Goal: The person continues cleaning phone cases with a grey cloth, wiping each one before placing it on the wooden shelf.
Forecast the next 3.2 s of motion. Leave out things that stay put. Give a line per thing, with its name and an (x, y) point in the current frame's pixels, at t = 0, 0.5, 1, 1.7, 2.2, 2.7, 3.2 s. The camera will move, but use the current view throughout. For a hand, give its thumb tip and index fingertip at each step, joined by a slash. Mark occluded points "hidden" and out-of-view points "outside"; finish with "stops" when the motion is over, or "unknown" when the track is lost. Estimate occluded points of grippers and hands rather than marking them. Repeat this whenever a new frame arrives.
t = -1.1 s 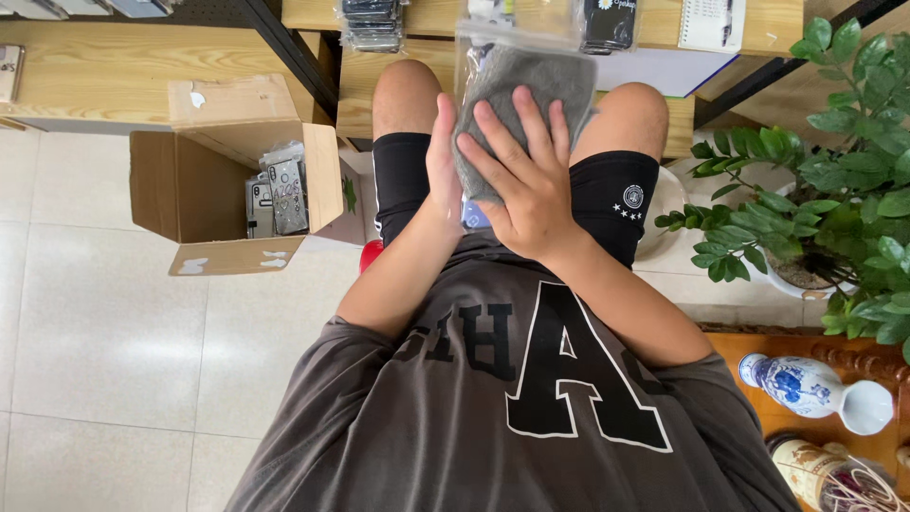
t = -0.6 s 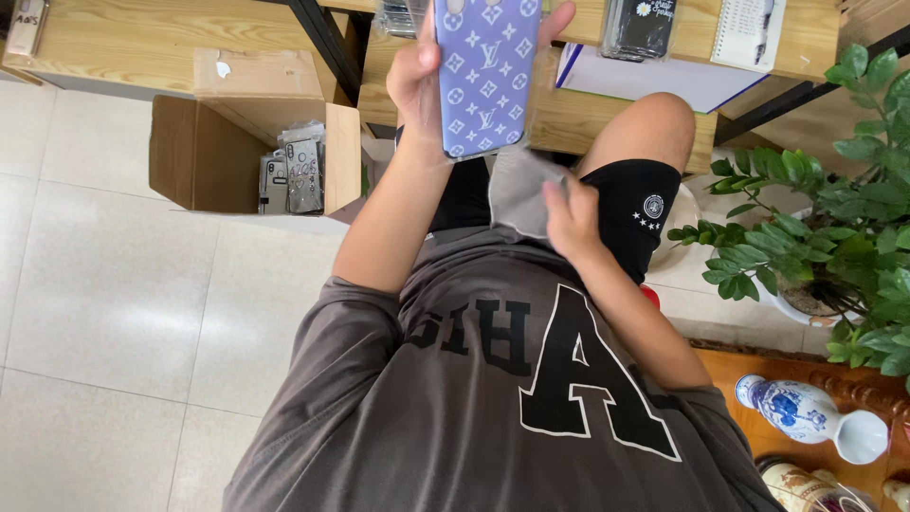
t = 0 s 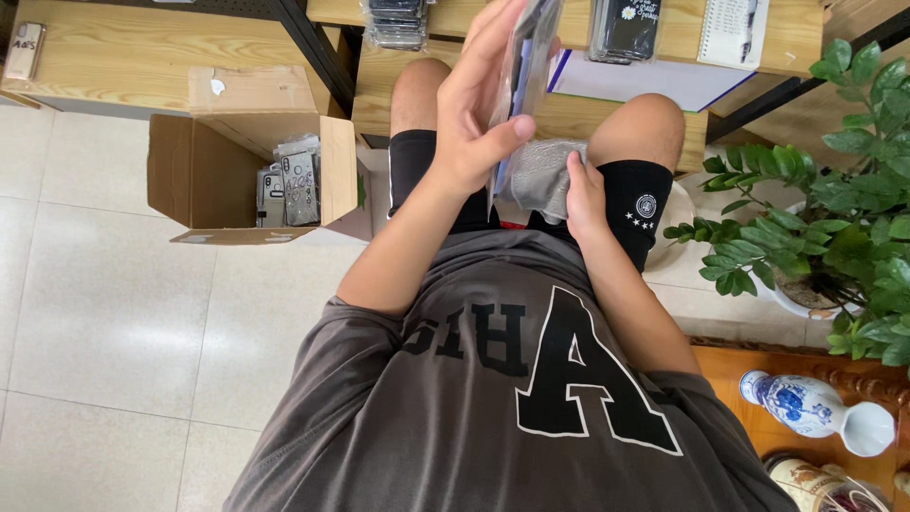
grey cloth: (542, 176) (540, 176) (539, 175) (524, 170) (523, 176) (535, 173) outside
purple monogram phone case in plastic sleeve: (522, 82) (539, 109) (586, 60) outside outside stops
white phone case with black flower in plastic sleeve: hidden hidden outside outside outside (517, 38) (592, 72)
left hand: (528, 125)/(525, 15) (501, 78)/(535, 55) (554, 46)/(554, 47) outside (510, 21)/(496, 29) (512, 96)/(513, 46) (554, 133)/(573, 39)
right hand: (575, 157)/(561, 153) (572, 157)/(555, 158) (568, 158)/(553, 155) (542, 160)/(529, 174) (543, 168)/(531, 179) (558, 139)/(559, 147) (644, 35)/outside

